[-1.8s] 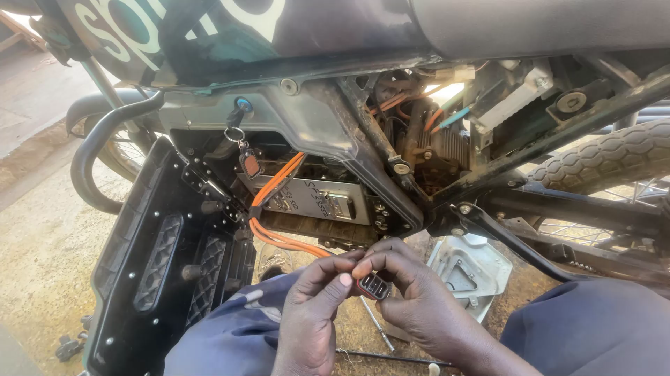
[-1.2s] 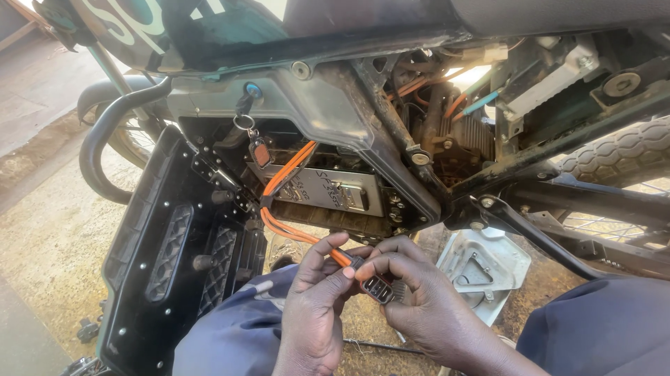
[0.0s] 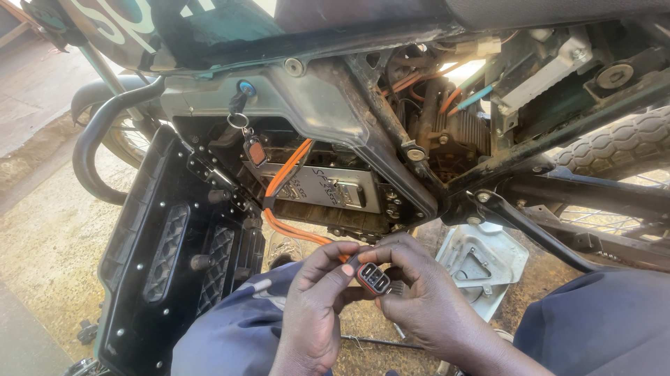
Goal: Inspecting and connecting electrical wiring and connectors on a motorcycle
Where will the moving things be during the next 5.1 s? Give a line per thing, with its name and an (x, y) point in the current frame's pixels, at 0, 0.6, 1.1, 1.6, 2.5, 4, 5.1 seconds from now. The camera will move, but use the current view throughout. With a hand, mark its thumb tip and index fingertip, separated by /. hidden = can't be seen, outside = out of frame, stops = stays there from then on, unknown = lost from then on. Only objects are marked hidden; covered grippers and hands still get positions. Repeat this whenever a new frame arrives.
grey ribbed connector plug with orange cable: (370, 276) (373, 288) (371, 292) (366, 277) (362, 299) (363, 308) (358, 283)
left hand: (353, 266)/(355, 249) (368, 272)/(363, 267) (371, 289)/(362, 268) (383, 297)/(369, 258) (372, 317)/(376, 283) (369, 328)/(372, 307) (381, 304)/(374, 260)
right hand: (374, 289)/(358, 263) (380, 310)/(353, 273) (393, 312)/(354, 279) (407, 293)/(362, 266) (379, 303)/(382, 297) (371, 312)/(380, 308) (389, 293)/(359, 274)

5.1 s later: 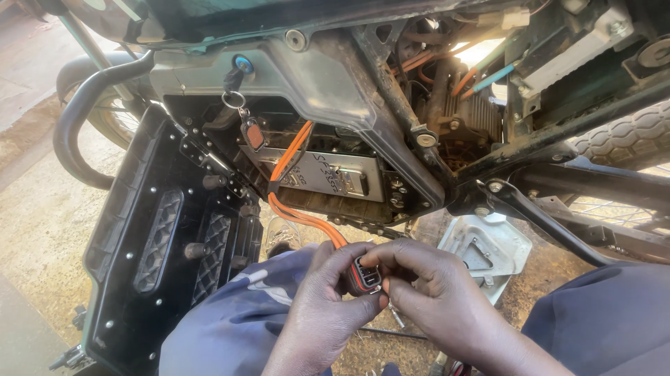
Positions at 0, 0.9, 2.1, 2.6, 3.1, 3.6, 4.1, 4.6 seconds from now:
grey ribbed connector plug with orange cable: (362, 276) (360, 271) (377, 260) (375, 259) (377, 261) (367, 262) (372, 262) (395, 255)
left hand: (386, 298)/(379, 252) (391, 287)/(379, 254) (391, 292)/(374, 233) (384, 287)/(375, 233) (384, 294)/(377, 232) (376, 288)/(365, 243) (381, 293)/(373, 247) (407, 299)/(393, 233)
right hand: (395, 287)/(363, 267) (390, 287)/(365, 255) (405, 262)/(394, 233) (400, 259)/(391, 234) (402, 263)/(395, 235) (396, 265)/(380, 237) (396, 269)/(376, 229) (416, 261)/(394, 221)

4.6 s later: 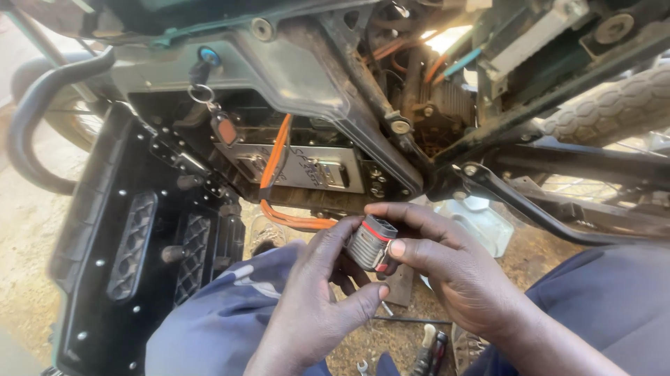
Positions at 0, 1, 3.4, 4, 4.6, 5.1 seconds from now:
grey ribbed connector plug with orange cable: (371, 244) (373, 251) (355, 245) (351, 235) (336, 240) (354, 269)
left hand: (384, 287)/(368, 223) (382, 288)/(371, 230) (365, 268)/(353, 235) (363, 257)/(344, 221) (350, 267)/(337, 223) (355, 295)/(349, 261)
right hand: (390, 248)/(369, 211) (396, 263)/(376, 219) unknown

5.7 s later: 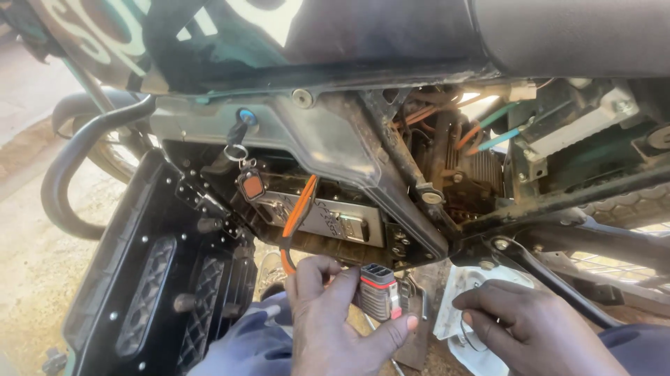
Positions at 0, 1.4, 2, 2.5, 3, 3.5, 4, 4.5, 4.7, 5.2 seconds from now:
left hand: (414, 321)/(369, 291) (405, 298)/(372, 246) (400, 303)/(371, 248) (398, 299)/(384, 255) (391, 297)/(383, 257) (393, 302)/(376, 250) stops
right hand: (465, 316)/(455, 311) (391, 269)/(379, 257) (386, 276)/(365, 268) (388, 270)/(374, 261) (386, 277)/(366, 266) (389, 279)/(360, 259) (388, 274)/(361, 258) (393, 267)/(364, 254) stops

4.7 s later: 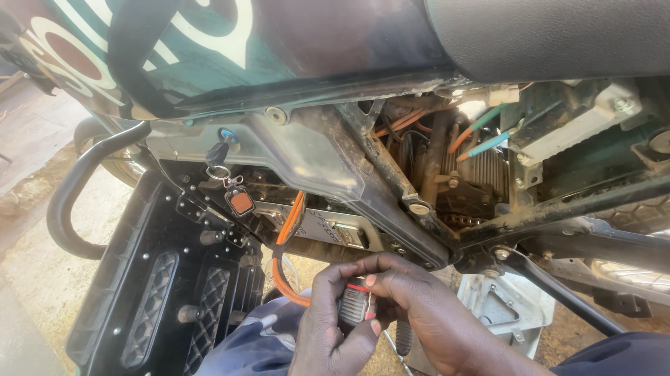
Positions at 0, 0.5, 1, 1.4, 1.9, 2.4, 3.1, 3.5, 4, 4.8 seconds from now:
grey ribbed connector plug with orange cable: (355, 304) (357, 299) (360, 303) (362, 304) (363, 303) (359, 304) (365, 294) (365, 306) (343, 372) outside
left hand: (374, 323)/(359, 267) (375, 320)/(358, 263) (375, 324)/(365, 266) (375, 326)/(366, 267) (375, 324)/(373, 262) (371, 322)/(374, 273) (389, 308)/(357, 250) (266, 276)/(243, 264) (243, 314)/(227, 283) (252, 299)/(234, 307)
right hand: (369, 286)/(345, 274) (373, 284)/(349, 270) (372, 288)/(350, 275) (368, 286)/(349, 278) (373, 285)/(358, 278) (368, 291)/(348, 279) (372, 284)/(357, 271) (380, 319)/(361, 277) outside/(342, 347) outside

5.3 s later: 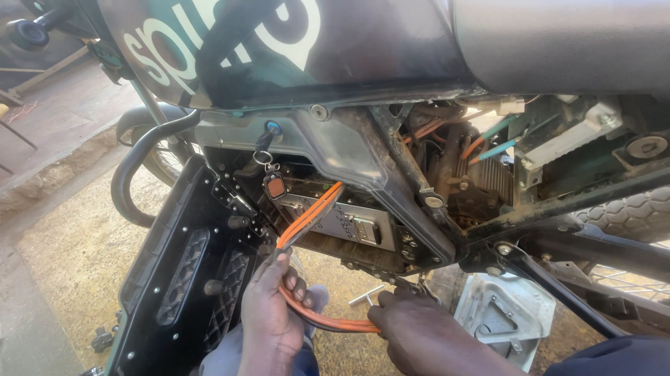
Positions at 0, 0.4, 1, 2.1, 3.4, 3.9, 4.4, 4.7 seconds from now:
grey ribbed connector plug with orange cable: (383, 328) (377, 334) (381, 292) (373, 300) (380, 313) (394, 297) (394, 271) (388, 283)
left hand: (286, 257)/(292, 251) (262, 254)/(289, 244) (290, 265)/(274, 236) (284, 268)/(266, 238) (298, 273)/(294, 258) (295, 272)/(295, 257) (300, 274)/(282, 240) (297, 274)/(274, 239)
right hand: (405, 340)/(385, 333) (392, 351)/(382, 341) (371, 307)/(381, 274) (370, 330)/(372, 277) (402, 302)/(405, 289) (409, 322)/(403, 278) (411, 286)/(397, 250) (402, 300)/(401, 273)

